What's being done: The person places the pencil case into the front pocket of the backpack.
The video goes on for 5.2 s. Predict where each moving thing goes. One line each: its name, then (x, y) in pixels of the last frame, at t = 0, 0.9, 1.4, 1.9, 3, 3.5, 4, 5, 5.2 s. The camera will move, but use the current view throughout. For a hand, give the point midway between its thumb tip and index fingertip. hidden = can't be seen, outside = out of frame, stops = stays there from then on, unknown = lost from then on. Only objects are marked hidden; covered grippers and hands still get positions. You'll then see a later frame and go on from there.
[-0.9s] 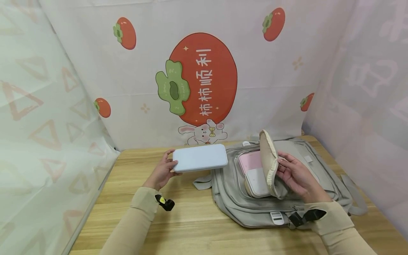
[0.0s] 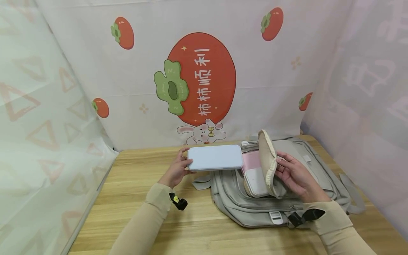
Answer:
light blue pencil case: (215, 157) (224, 160) (228, 160) (236, 162) (244, 161) (247, 160) (249, 159) (256, 160) (258, 160)
grey backpack: (279, 182) (279, 181) (279, 181) (278, 181) (279, 181) (279, 181) (279, 181) (287, 184) (290, 184)
left hand: (191, 154) (201, 156) (205, 158) (214, 161) (227, 160) (234, 160) (239, 160) (252, 159) (253, 159)

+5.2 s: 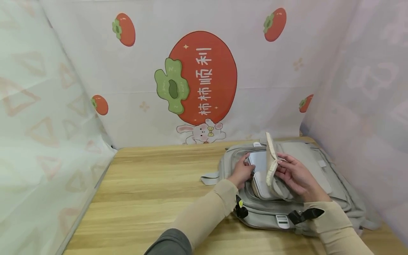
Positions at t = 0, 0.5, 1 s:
left hand: (253, 160) (242, 169) (221, 183)
right hand: (277, 158) (268, 158) (254, 162)

